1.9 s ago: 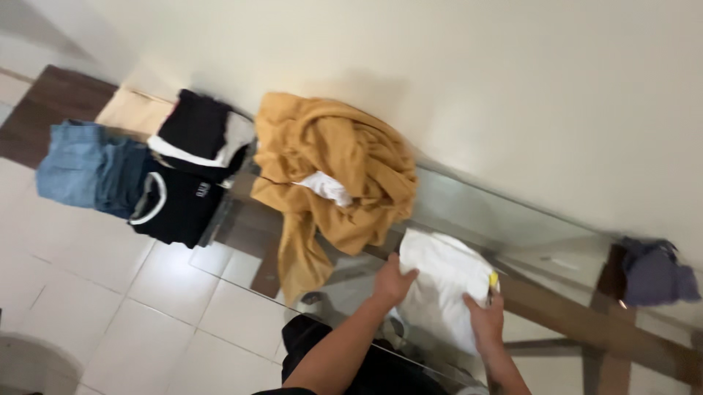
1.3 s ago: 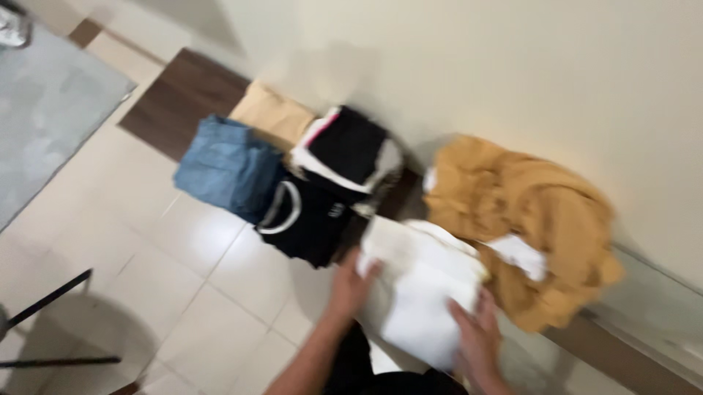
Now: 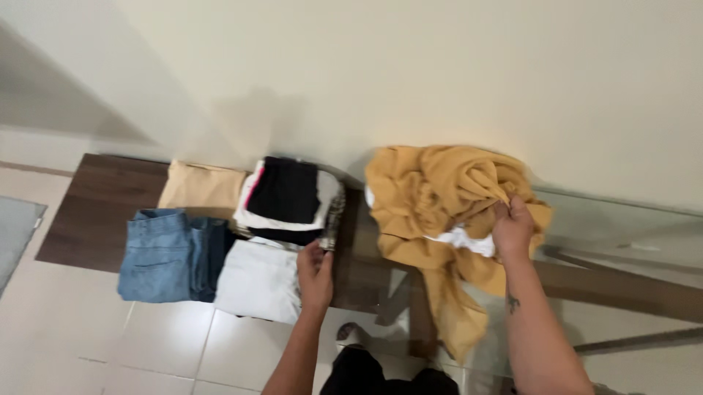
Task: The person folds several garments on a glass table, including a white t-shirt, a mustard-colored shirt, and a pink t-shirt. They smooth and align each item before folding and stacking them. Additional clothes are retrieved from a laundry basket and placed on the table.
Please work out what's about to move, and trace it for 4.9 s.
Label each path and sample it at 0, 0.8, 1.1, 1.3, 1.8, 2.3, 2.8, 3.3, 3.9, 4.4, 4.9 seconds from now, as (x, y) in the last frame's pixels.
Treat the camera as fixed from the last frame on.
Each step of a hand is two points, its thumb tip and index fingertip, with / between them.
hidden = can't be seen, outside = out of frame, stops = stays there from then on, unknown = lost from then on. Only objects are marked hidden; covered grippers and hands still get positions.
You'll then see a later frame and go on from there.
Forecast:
mustard-colored garment: (453, 208) (629, 237) (596, 219) (563, 229) (587, 240) (587, 242) (610, 234) (575, 236) (541, 265) (553, 266) (557, 268)
crumpled white garment: (464, 240) (560, 260) (591, 266) (542, 273) (622, 273) stops
left hand: (333, 255)/(320, 241) (415, 173)/(414, 169) (277, 100)/(277, 98) (310, 116)/(310, 116) (476, 182)/(480, 191) (453, 179)/(437, 156) (431, 86)/(447, 72) (460, 176)/(466, 154) (496, 373)/(496, 370) (479, 361)/(494, 354) (474, 303)/(475, 266)
right hand: (499, 203)/(497, 195) outside outside outside (449, 265)/(455, 252) (640, 200)/(644, 193) outside outside (476, 324)/(493, 301) (584, 302)/(577, 298) (631, 340)/(610, 319)

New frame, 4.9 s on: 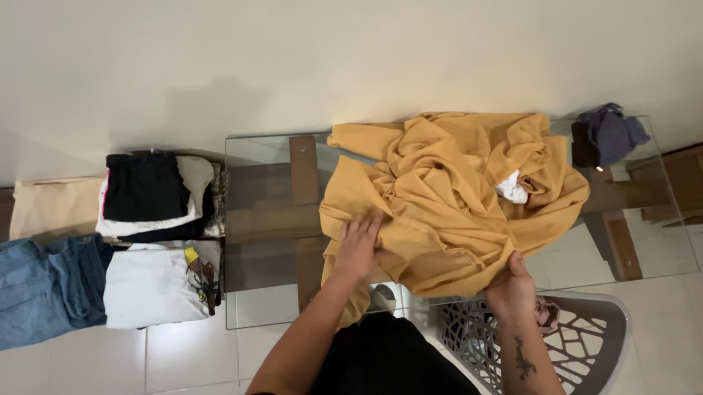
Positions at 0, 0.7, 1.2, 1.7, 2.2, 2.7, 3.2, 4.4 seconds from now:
mustard-colored garment: (445, 203) (423, 211) (434, 206) (447, 205) (390, 191) (387, 199) (366, 203) (376, 191)
crumpled white garment: (511, 189) (511, 189) (511, 189) (511, 189) (418, 232) (419, 254) (532, 204) (398, 270)
left hand: (384, 252)/(379, 217) (297, 290)/(302, 278) (310, 306)/(315, 296) (343, 261)/(318, 226) (221, 211)/(202, 197) (403, 205)/(409, 174) (307, 92)/(316, 104) (401, 209)/(414, 192)
right hand: (518, 253)/(503, 237) (377, 268)/(378, 267) (379, 229)/(379, 230) (351, 280)/(346, 271) (475, 210)/(481, 207) (471, 231)/(463, 233) (648, 205)/(618, 192) (395, 307)/(393, 301)

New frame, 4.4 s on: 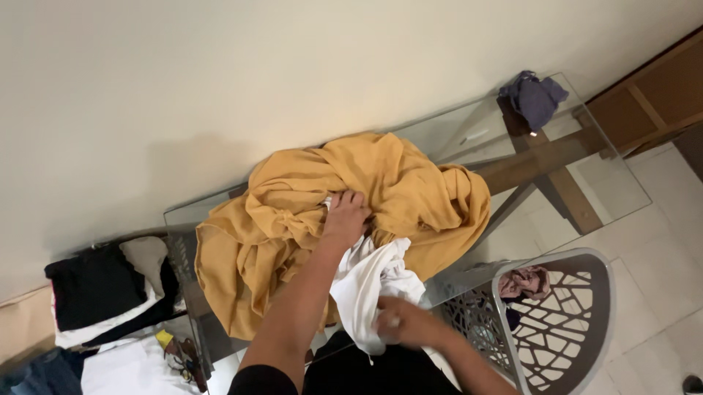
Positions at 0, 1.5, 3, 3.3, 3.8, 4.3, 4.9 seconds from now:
mustard-colored garment: (335, 214) (352, 216) (317, 235) (326, 247) (325, 238) (355, 192) (298, 183)
crumpled white garment: (371, 287) (385, 337) (385, 337) (385, 337) (385, 337) (334, 372) hidden
left hand: (363, 225)/(371, 206) (387, 160)/(385, 124) (370, 245)/(354, 229) (326, 214)/(330, 218) (242, 213)/(259, 204) (289, 153)/(194, 104) (214, 129)/(225, 94)
right hand: (379, 323)/(376, 318) (485, 122)/(468, 118) (377, 294)/(384, 293) (386, 305)/(390, 306) (406, 208)/(403, 208) (549, 4)/(538, 19) (372, 204)/(371, 131)

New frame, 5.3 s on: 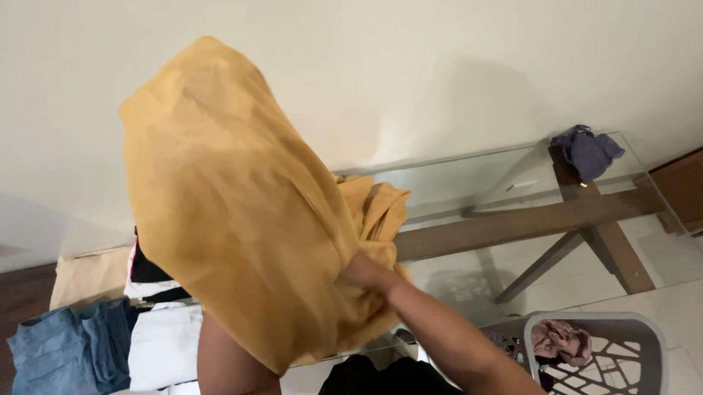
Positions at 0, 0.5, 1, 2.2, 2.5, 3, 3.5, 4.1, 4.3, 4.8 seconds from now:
mustard-colored garment: (264, 219) (438, 125) (436, 188) (445, 243) (450, 237) (456, 246) (470, 238) (460, 234) (470, 238) (471, 233)
left hand: (214, 107)/(232, 81) (251, 110)/(265, 82) (236, 191)/(240, 186) (293, 259)/(277, 254) (325, 268)/(322, 253) (324, 263)/(304, 259) (337, 248)/(326, 244) (310, 202)/(315, 222) (358, 265)/(351, 257) (355, 261)/(356, 247)
right hand: (356, 279)/(351, 235) (550, 156)/(576, 121) (465, 252)/(457, 228) (506, 295)/(516, 293) (368, 250)/(372, 238) (389, 234)/(386, 237) (426, 235)/(411, 232) (490, 216)/(482, 208) (514, 221)/(503, 216) (471, 240)/(476, 235)

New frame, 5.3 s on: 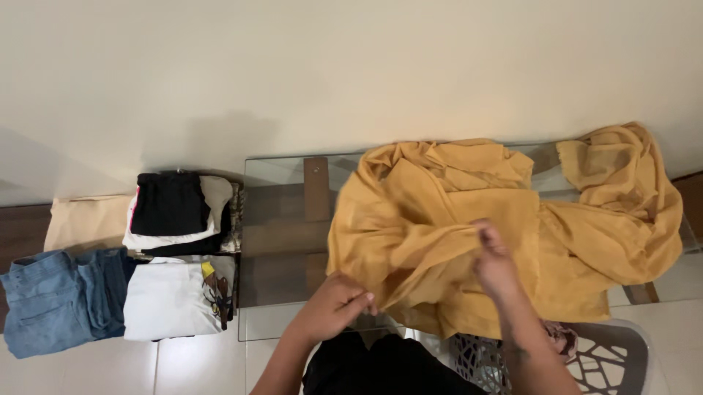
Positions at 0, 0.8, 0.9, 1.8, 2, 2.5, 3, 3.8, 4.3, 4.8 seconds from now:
mustard-colored garment: (494, 230) (494, 236) (484, 230) (549, 136) (518, 92) (464, 219) (459, 217) (421, 250) (415, 251) (449, 217)
crumpled white garment: hidden hidden hidden hidden hidden (473, 175) (425, 209) (375, 244) (375, 244) (368, 203)
left hand: (375, 298)/(370, 312) (348, 172)/(357, 173) (344, 150)/(350, 155) outside (209, 11)/outside (333, 302)/(344, 250) (264, 297)/(269, 286) (203, 283)/(196, 274) (232, 259)/(224, 250) (219, 267)/(208, 258)
right hand: (470, 253)/(467, 231) (491, 246)/(500, 219) (499, 213)/(510, 190) (615, 19)/outside (605, 80)/(622, 34) (359, 317)/(360, 307) (367, 281)/(368, 243) (463, 323)/(459, 317) (455, 228)/(470, 231) outside

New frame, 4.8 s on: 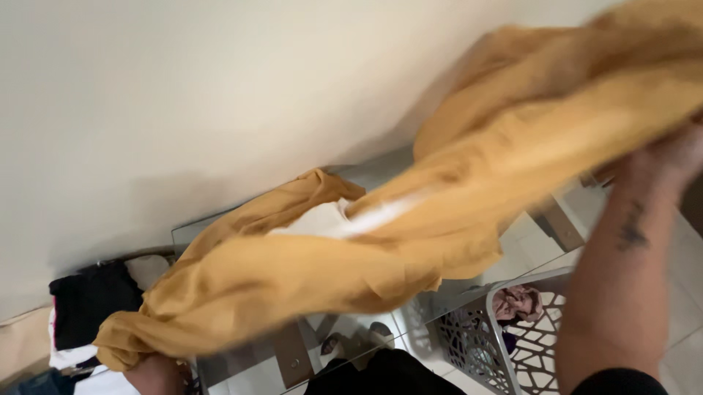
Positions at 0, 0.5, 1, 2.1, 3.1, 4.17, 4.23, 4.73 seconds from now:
mustard-colored garment: (406, 225) (419, 256) (401, 266) (411, 234) (386, 205) (373, 228) (377, 231) (441, 219)
crumpled white garment: (324, 222) (318, 253) (318, 253) (318, 253) hidden hidden hidden hidden
left hand: (170, 323)/(155, 316) (163, 302)/(148, 299) (138, 287)/(118, 287) (87, 260)/(47, 263) (317, 198)/(318, 186) (367, 247)/(370, 238) (375, 244)/(379, 233) (484, 132)/(479, 125)
right hand: outside (679, 294)/(640, 280) (591, 225)/(579, 222) (626, 129)/(638, 115) (424, 251)/(425, 237) (360, 266)/(371, 246) (360, 269)/(368, 248) (520, 180)/(520, 151)

